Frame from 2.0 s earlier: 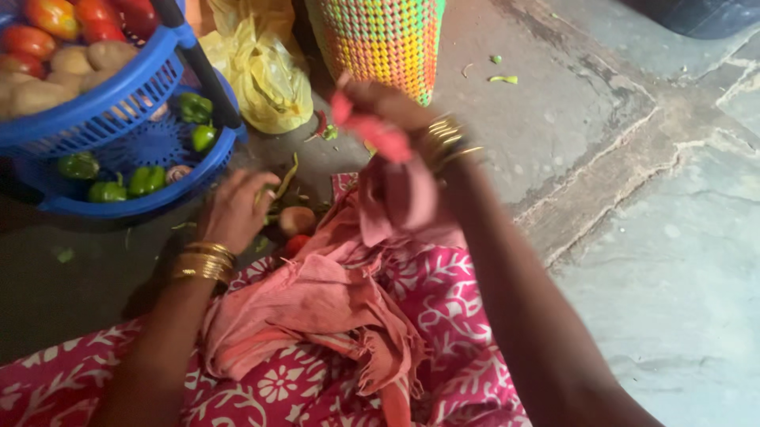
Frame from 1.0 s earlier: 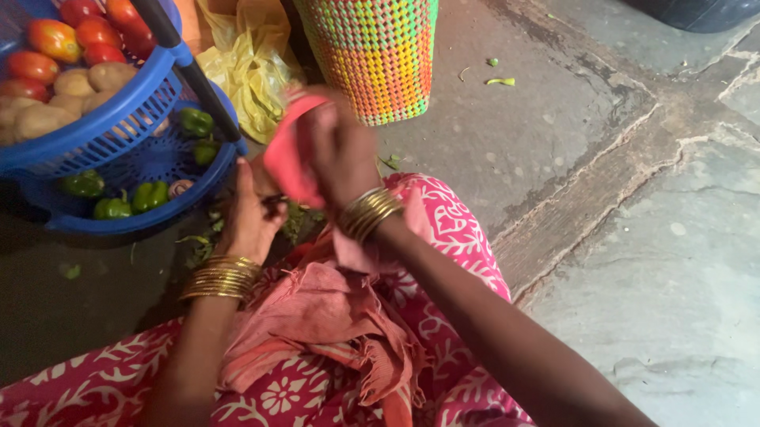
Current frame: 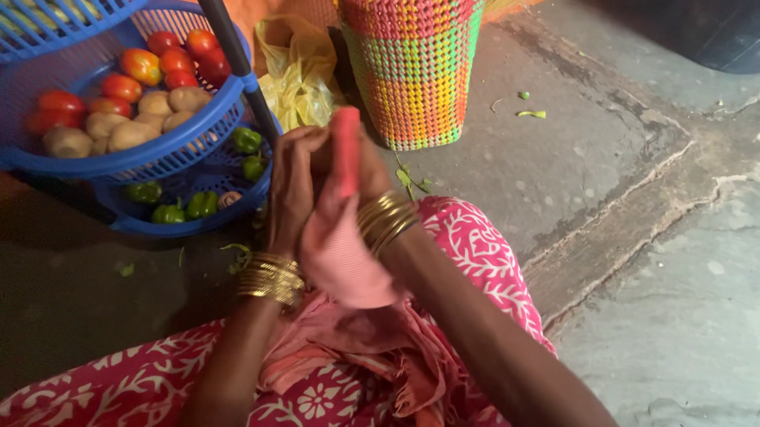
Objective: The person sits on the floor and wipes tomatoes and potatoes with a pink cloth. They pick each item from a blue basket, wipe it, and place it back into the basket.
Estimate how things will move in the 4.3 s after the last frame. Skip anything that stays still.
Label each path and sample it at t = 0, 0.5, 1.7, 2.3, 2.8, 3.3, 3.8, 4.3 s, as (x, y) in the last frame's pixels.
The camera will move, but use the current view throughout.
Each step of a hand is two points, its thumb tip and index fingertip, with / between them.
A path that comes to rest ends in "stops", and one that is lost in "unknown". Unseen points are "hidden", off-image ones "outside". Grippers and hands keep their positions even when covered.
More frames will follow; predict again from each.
pink cloth: (347, 273) (338, 278) (324, 290) (315, 289) (309, 297) (306, 275) (298, 271) (291, 253)
large potato: hidden hidden (271, 159) (236, 169) (206, 178) (95, 112) (126, 106) (138, 109)
left hand: (335, 170)/(315, 131) (293, 139)/(312, 134) (256, 161)/(292, 144) (255, 156)/(282, 150) (175, 160)/(200, 155) (128, 116)/(88, 90) (155, 123)/(112, 73) (167, 126)/(110, 77)
right hand: (332, 122)/(325, 124) (326, 101)/(319, 133) (287, 118)/(284, 124) (281, 139)/(288, 132) (230, 183)/(215, 135) (151, 122)/(131, 107) (178, 147)/(169, 104) (186, 147)/(172, 102)

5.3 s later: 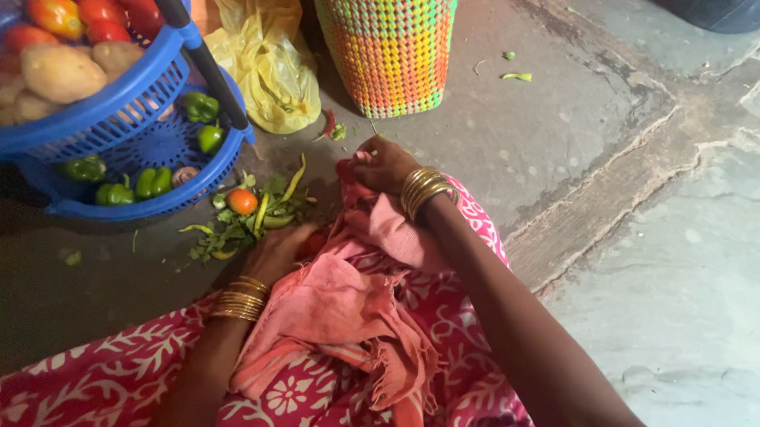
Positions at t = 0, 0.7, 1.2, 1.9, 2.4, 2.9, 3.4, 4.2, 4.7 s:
pink cloth: (350, 279) (320, 283) (317, 274) (331, 277) (316, 287) (308, 294) (322, 269) (302, 290) (302, 277)
red tomato: (313, 243) (243, 148) (252, 143) (277, 142) (238, 123) (238, 127) (237, 131) (206, 123) (184, 117)
left hand: (305, 245)/(308, 226) (225, 151)/(267, 136) (268, 159)/(250, 129) (272, 164)/(263, 118) (257, 142)/(229, 119) (239, 123)/(199, 102) (262, 149)/(226, 98) (217, 159)/(176, 105) (231, 137)/(168, 92)
right hand: (350, 167)/(362, 153) (261, 110)/(251, 122) (268, 103)/(251, 113) (304, 84)/(307, 110) (260, 83)/(240, 79) (242, 107)/(240, 80) (243, 102)/(263, 106) (158, 87)/(196, 97) (237, 83)/(221, 117)

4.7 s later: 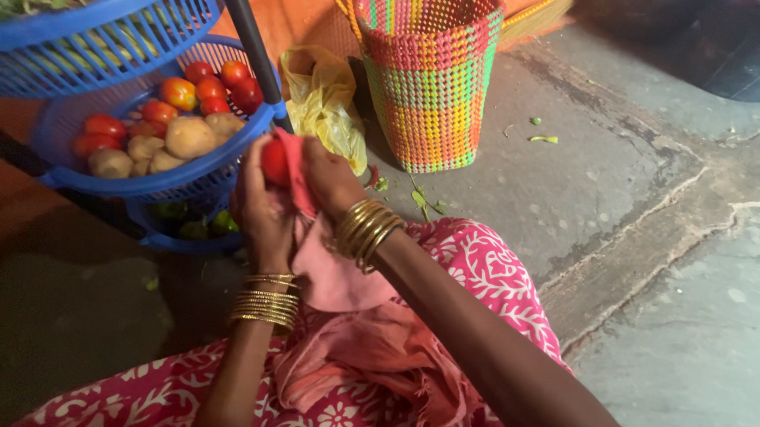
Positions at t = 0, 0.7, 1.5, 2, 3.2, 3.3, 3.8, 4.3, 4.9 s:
pink cloth: (350, 299) (346, 298) (339, 283) (345, 280) (382, 296) (383, 297) (378, 302) (366, 296) (353, 300)
red tomato: (275, 161) (269, 168) (122, 126) (112, 103) (122, 107) stops
left hand: (309, 177)/(268, 143) (301, 186)/(259, 154) (153, 142)/(94, 101) (136, 110)/(100, 99) (290, 237)/(293, 221) (303, 237)/(299, 216) (308, 237)/(290, 220) (295, 176)/(308, 171) (311, 182)/(275, 149)
right hand: (311, 136)/(293, 162) (298, 132)/(296, 141) (200, 126)/(195, 105) (211, 124)/(215, 118) (397, 178)/(394, 180) (389, 186)/(391, 184) (385, 201)/(384, 200) (312, 145)/(292, 157) (300, 177)/(304, 155)

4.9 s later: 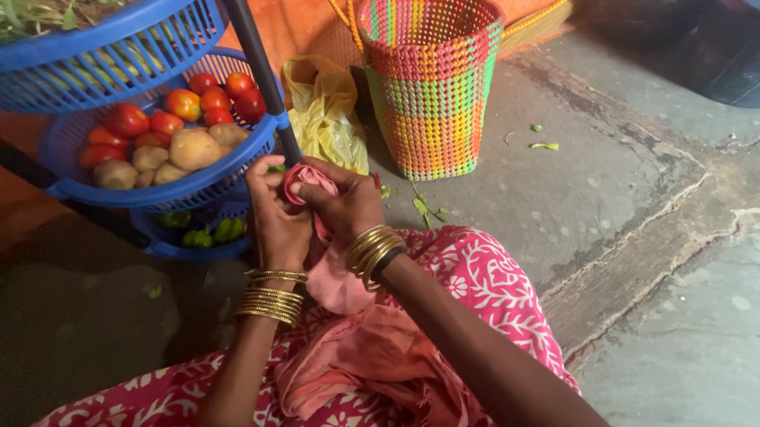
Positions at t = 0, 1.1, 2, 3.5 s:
pink cloth: (354, 308) (346, 303) (348, 301) (346, 291)
small orange tomato: hidden (283, 191) (302, 181) (222, 104)
left hand: (312, 190)/(276, 159) (303, 201)/(286, 177) (315, 201)/(294, 167) (243, 123)/(249, 102)
right hand: (300, 186)/(305, 164) (311, 184)/(304, 170) (322, 161)/(304, 181) (250, 163)/(244, 121)

